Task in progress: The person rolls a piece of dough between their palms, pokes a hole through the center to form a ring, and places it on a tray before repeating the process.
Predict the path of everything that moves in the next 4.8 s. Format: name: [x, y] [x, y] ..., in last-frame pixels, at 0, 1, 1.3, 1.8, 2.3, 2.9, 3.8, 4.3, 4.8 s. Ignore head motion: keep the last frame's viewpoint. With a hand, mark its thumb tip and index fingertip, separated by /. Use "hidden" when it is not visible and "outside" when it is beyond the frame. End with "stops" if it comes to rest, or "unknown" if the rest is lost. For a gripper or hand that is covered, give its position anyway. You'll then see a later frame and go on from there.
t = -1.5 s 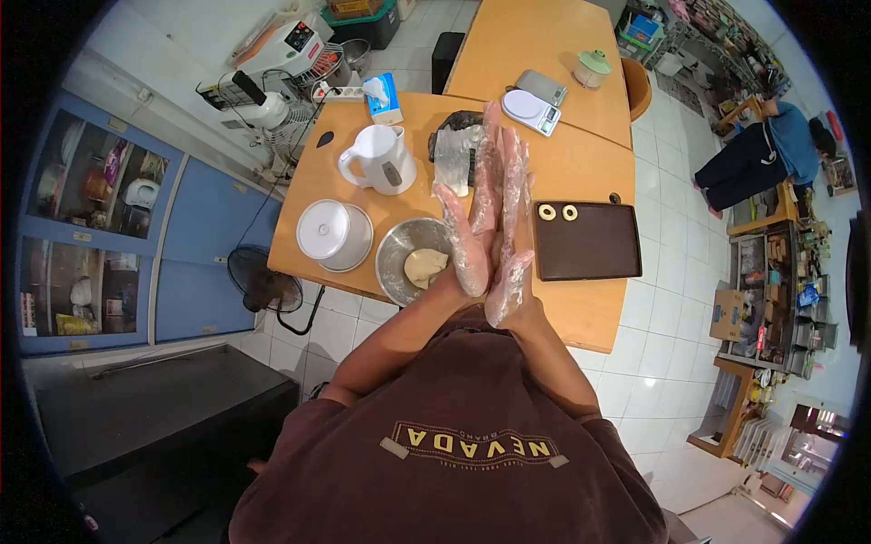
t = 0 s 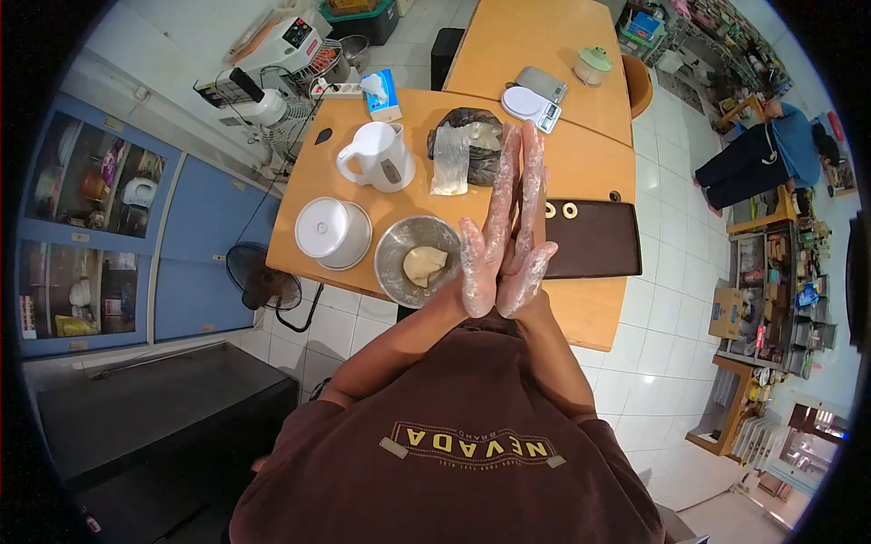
small piece of pale dough: hidden [501, 263] [496, 259] [498, 258] [498, 260] [496, 265] [494, 267] [477, 248] [482, 256]

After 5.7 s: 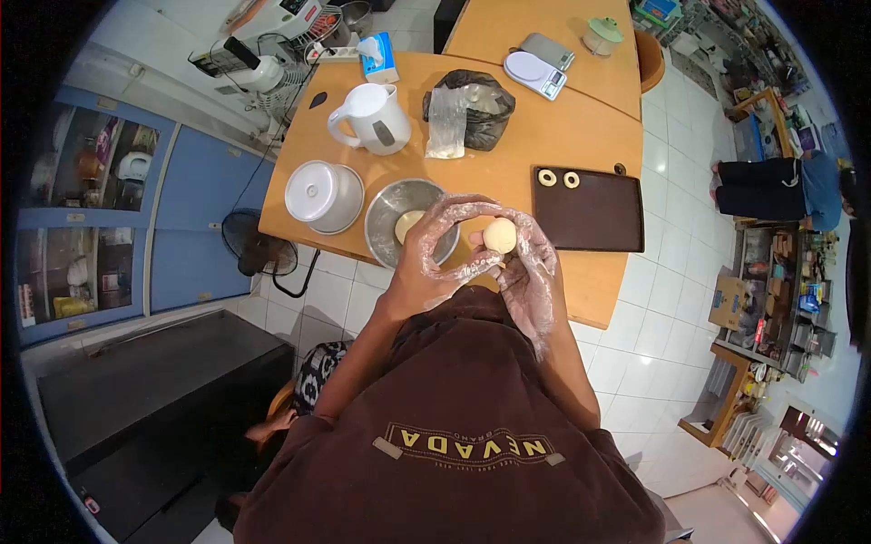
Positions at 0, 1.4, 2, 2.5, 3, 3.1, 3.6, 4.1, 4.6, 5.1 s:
small piece of pale dough: [499, 237] [415, 199] [409, 198] [411, 192] [422, 199] [422, 196] [418, 194] [417, 193] [413, 190] [418, 181]
left hand: [497, 261]/[495, 211] [398, 209]/[409, 184] [395, 209]/[403, 183] [396, 202]/[404, 176] [408, 207]/[418, 183] [409, 203]/[419, 183] [407, 199]/[418, 181] [407, 200]/[414, 178] [400, 195]/[411, 178] [405, 189]/[418, 166]
right hand: [520, 229]/[497, 214] [413, 207]/[425, 193] [408, 205]/[423, 191] [410, 200]/[425, 182] [419, 209]/[431, 190] [419, 207]/[431, 186] [415, 203]/[431, 175] [415, 203]/[434, 173] [415, 201]/[436, 170] [414, 190]/[438, 156]

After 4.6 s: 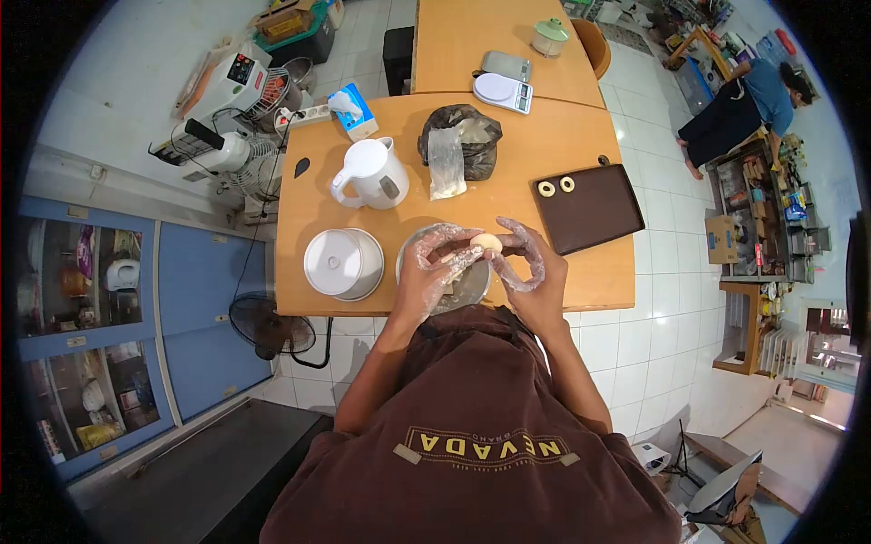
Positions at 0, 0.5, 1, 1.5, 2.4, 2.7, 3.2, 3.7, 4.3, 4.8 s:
left hand: [476, 252]/[478, 234] [478, 246]/[482, 221] [479, 242]/[485, 220] [482, 247]/[487, 230] [487, 255]/[485, 239] [484, 257]/[480, 240] [478, 252]/[475, 236] [475, 244]/[473, 220] [472, 247]/[466, 216] [472, 254]/[474, 241]
right hand: [490, 254]/[502, 221] [488, 244]/[502, 208] [490, 242]/[515, 201] [493, 245]/[521, 199] [495, 254]/[521, 203] [493, 253]/[523, 205] [489, 252]/[513, 208] [486, 246]/[511, 207] [485, 248]/[497, 213] [488, 253]/[500, 220]

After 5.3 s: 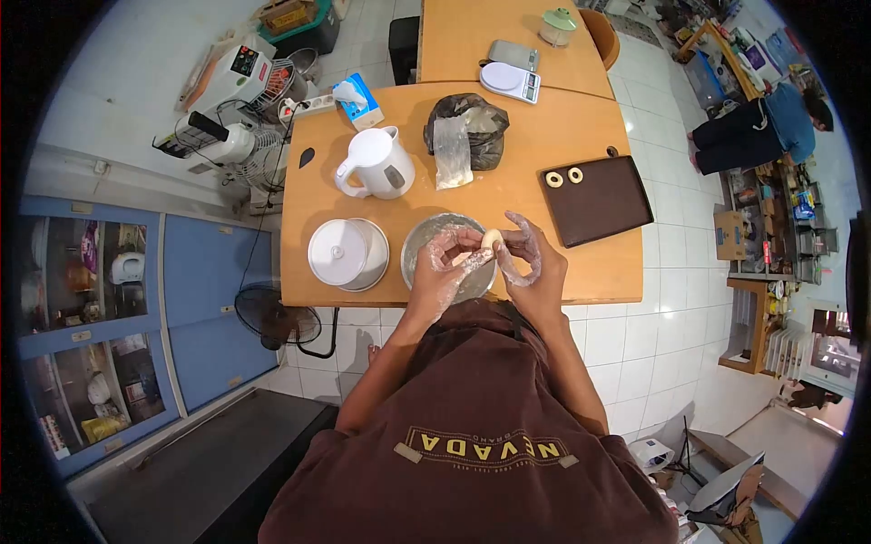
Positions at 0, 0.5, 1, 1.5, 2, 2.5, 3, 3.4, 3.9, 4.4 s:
left hand: [485, 257]/[480, 239] [483, 247]/[481, 226] [482, 238]/[481, 224] [481, 237]/[479, 231] [466, 229]/[473, 222] [468, 226]/[478, 222] [471, 231]/[477, 224] [472, 232]/[473, 231] [466, 234]/[470, 226] [468, 238]/[474, 228]
right hand: [498, 247]/[510, 214] [497, 243]/[506, 213] [497, 242]/[507, 211] [499, 240]/[507, 206] [491, 243]/[500, 213] [490, 242]/[497, 209] [493, 242]/[493, 218] [494, 241]/[492, 231] stops

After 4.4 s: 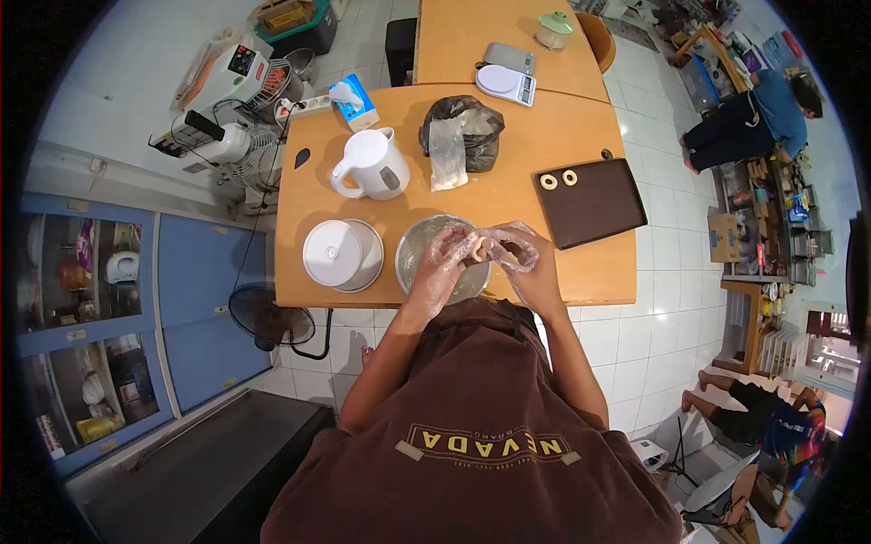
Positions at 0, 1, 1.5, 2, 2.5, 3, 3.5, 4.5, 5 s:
small piece of pale dough: [479, 249] [477, 247] [472, 247] [474, 243] [477, 250] [476, 259] [475, 252] [481, 254] [516, 238]
left hand: [464, 239]/[470, 229] [461, 238]/[467, 233] [454, 235]/[463, 230] [457, 237]/[461, 228] [458, 238]/[467, 236] [465, 245]/[469, 240] [456, 245]/[461, 239] [468, 240]/[471, 237] [497, 227]/[499, 225]
right hand: [489, 249]/[487, 231] [489, 252]/[486, 232] [480, 251]/[482, 228] [482, 251]/[484, 229] [489, 251]/[485, 236] [486, 257]/[485, 243] [481, 257]/[483, 238] [492, 253]/[487, 239] [522, 240]/[516, 224]

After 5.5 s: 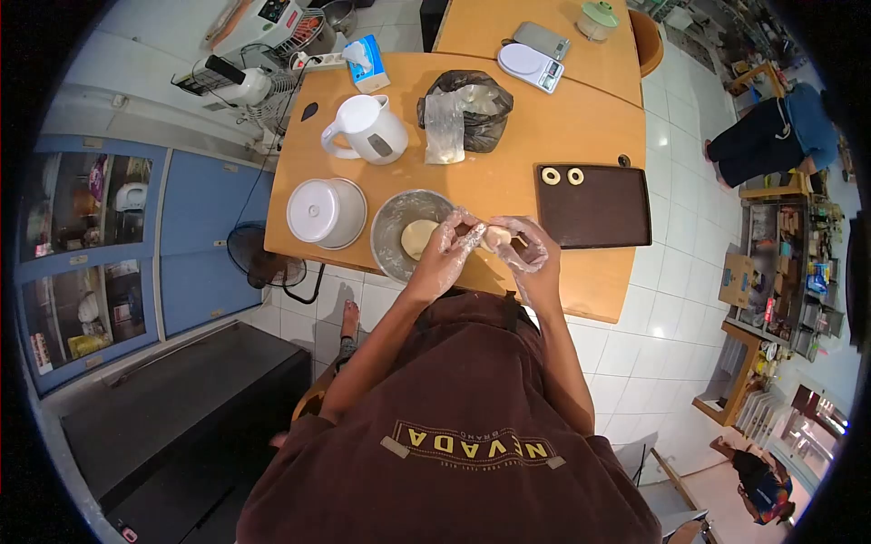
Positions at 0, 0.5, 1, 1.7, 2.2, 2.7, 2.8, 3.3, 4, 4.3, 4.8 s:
small piece of pale dough: [495, 238] [514, 239] [510, 232] [520, 239] [526, 241] [525, 241] [518, 244] stops
left hand: [480, 231]/[480, 228] [490, 231]/[493, 224] [490, 224]/[491, 220] [509, 232]/[510, 222] [518, 243]/[513, 227] [513, 247]/[515, 225] [511, 248]/[513, 228] [506, 246]/[513, 226] [515, 239]/[516, 226] stops
right hand: [496, 239]/[496, 224] [521, 240]/[517, 229] [520, 241]/[518, 219] [531, 245]/[533, 222] [534, 244]/[537, 224] [529, 245]/[532, 229] [526, 249]/[529, 232] [526, 250]/[527, 232] [531, 243]/[531, 234] [532, 243]/[531, 232] [530, 250]/[529, 237]

